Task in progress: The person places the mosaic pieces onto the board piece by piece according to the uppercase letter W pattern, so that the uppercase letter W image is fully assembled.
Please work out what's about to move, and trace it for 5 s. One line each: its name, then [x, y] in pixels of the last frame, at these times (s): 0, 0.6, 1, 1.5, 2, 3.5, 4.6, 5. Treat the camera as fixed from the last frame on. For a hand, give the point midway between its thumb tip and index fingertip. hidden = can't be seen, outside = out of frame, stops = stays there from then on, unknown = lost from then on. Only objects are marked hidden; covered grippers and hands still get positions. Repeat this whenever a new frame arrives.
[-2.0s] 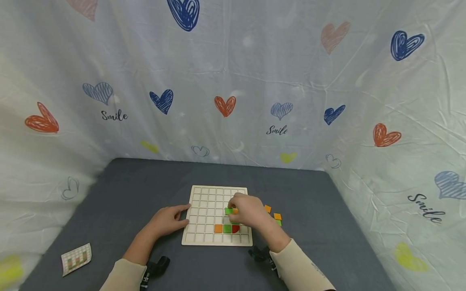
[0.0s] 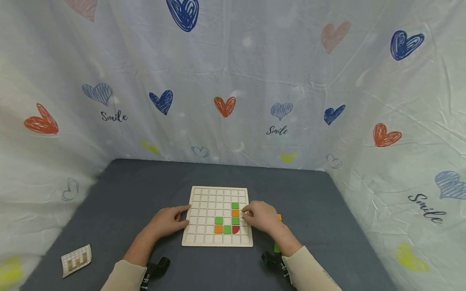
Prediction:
orange square tile: hidden [268, 209] [267, 207] [258, 202] [236, 204] [219, 213] stops
right hand: [240, 215] [264, 211] [265, 209] [256, 204] [235, 206] [217, 213] [253, 205] [251, 206]

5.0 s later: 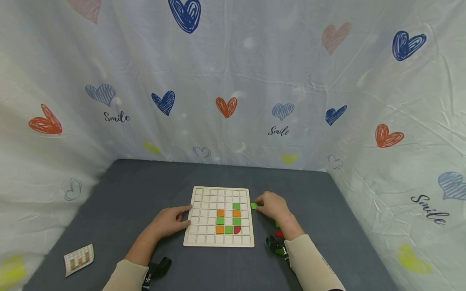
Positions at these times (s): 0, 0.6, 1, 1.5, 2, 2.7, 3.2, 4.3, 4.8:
green square tile: [254, 206] [250, 199] [238, 201] [215, 219] [209, 231] stops
red quarter-circle tile: [279, 234] [279, 234] [279, 234] [279, 234] [279, 234] [279, 234] [279, 234] [279, 232] [268, 221]
right hand: [253, 207] [248, 202] [236, 204] [214, 221] [213, 236] [210, 232] [232, 227] [276, 235] [265, 223]

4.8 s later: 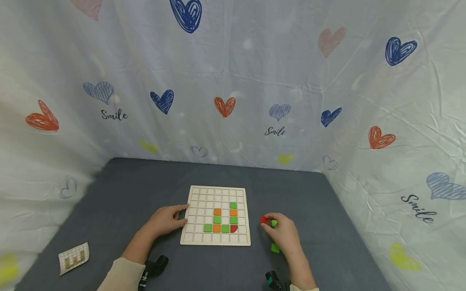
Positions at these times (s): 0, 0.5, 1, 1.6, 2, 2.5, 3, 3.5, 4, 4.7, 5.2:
red quarter-circle tile: [264, 220] [236, 212] [216, 213] [198, 229] stops
green square tile: [275, 247] [275, 247] [275, 247] [275, 247] [275, 247] [275, 247] [275, 247] [275, 248] [275, 248] [269, 240] [245, 217]
right hand: [261, 222] [234, 215] [214, 215] [196, 231] [197, 231] [198, 230] [220, 230] [249, 239] [273, 252] [265, 244] [243, 220]

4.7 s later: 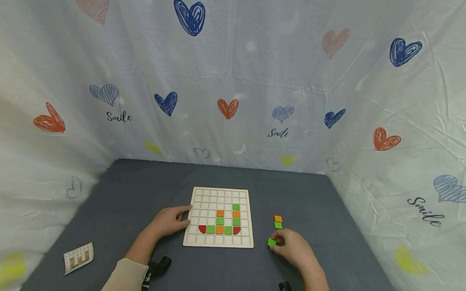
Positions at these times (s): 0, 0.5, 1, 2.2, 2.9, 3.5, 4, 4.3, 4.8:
green square tile: [272, 242] [248, 219] [229, 209] [202, 220] stops
right hand: [268, 246] [245, 221] [227, 210] [199, 223] [199, 220] [204, 218] [232, 213] [251, 211] [273, 214]

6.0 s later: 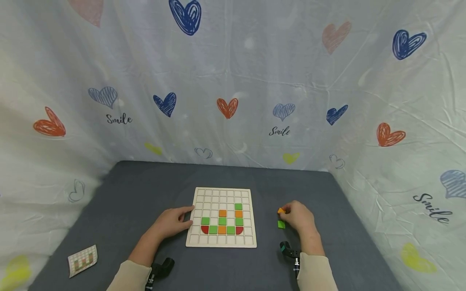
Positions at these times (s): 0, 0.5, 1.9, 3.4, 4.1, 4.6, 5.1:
orange square tile: [281, 211] [268, 204] [205, 212] stops
right hand: [279, 213] [266, 207] [203, 214] [219, 210] [257, 216] [277, 224] [282, 226]

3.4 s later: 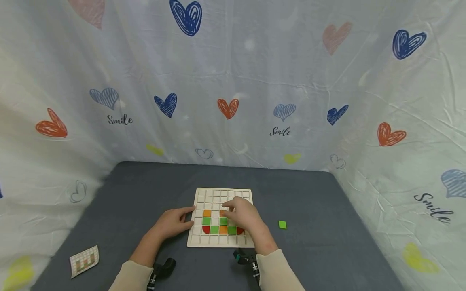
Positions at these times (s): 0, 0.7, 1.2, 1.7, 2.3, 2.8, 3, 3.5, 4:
green square tile: [282, 225] [283, 225] [283, 224] [282, 224] [277, 221] [257, 208] [247, 203] [226, 200] hidden
right hand: [220, 210] [258, 216] [278, 225] [283, 226] [277, 223] [257, 209] [248, 205] [225, 202] unknown

